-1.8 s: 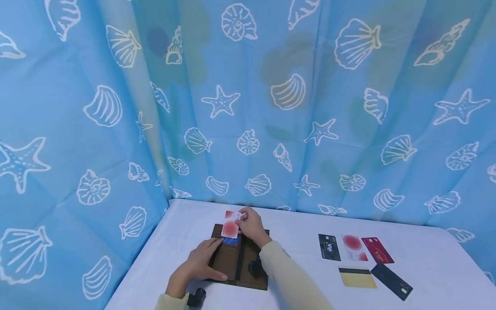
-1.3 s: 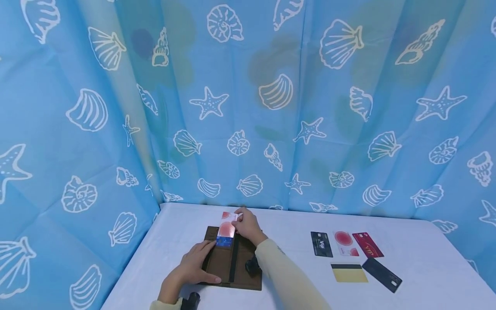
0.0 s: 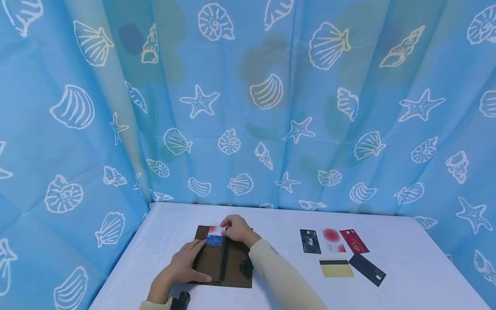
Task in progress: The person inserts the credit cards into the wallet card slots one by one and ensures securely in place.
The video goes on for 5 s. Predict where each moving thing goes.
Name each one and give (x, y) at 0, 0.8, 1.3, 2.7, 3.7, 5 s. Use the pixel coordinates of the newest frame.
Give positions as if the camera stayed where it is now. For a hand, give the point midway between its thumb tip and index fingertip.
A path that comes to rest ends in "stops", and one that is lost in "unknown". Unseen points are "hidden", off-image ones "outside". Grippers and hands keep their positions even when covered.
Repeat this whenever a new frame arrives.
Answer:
right hand: (226, 226) (222, 234) (222, 237) (263, 231) (288, 226) (308, 229)

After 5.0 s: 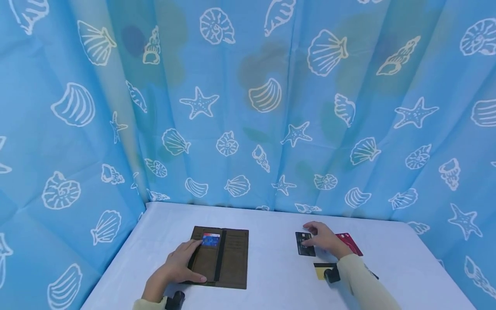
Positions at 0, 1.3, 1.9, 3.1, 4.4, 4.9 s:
black VIP card: (305, 244) (300, 243) (291, 233) (245, 232) (235, 243) (236, 246)
right hand: (304, 232) (302, 233) (290, 222) (252, 220) (241, 235) (242, 241)

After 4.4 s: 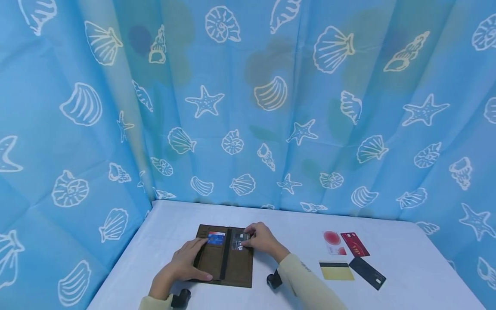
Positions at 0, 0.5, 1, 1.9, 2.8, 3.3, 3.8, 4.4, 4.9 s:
right hand: (247, 234) (247, 239) (245, 247) (244, 252) (245, 252) (255, 252) (282, 247) (318, 251) (328, 258)

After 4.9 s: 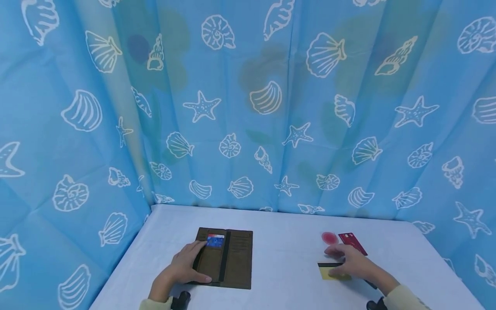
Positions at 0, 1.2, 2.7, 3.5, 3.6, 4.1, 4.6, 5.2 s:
gold card with black stripe: (331, 271) (327, 268) (262, 246) (248, 233) (246, 233) (237, 235) (238, 238) (238, 242)
right hand: (325, 259) (324, 262) (263, 232) (253, 220) (251, 220) (245, 224) (246, 231) (245, 239)

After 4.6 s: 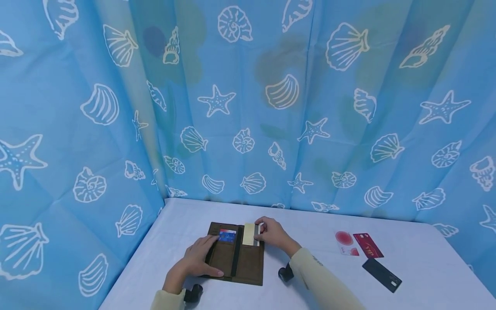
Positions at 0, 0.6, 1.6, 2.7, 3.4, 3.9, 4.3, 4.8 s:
right hand: (258, 227) (257, 236) (251, 244) (252, 244) (264, 239) (298, 239) (325, 240) (338, 239)

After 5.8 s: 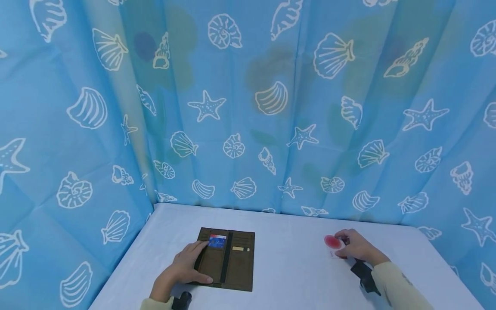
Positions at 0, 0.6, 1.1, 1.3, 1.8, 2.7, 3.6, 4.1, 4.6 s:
white card with red circles: (336, 246) (329, 245) (316, 246) (311, 250) (298, 249) (251, 230) (242, 234) (243, 237) (242, 239)
right hand: (335, 241) (329, 244) (317, 241) (312, 245) (296, 240) (257, 219) (250, 225) (251, 230) (249, 235)

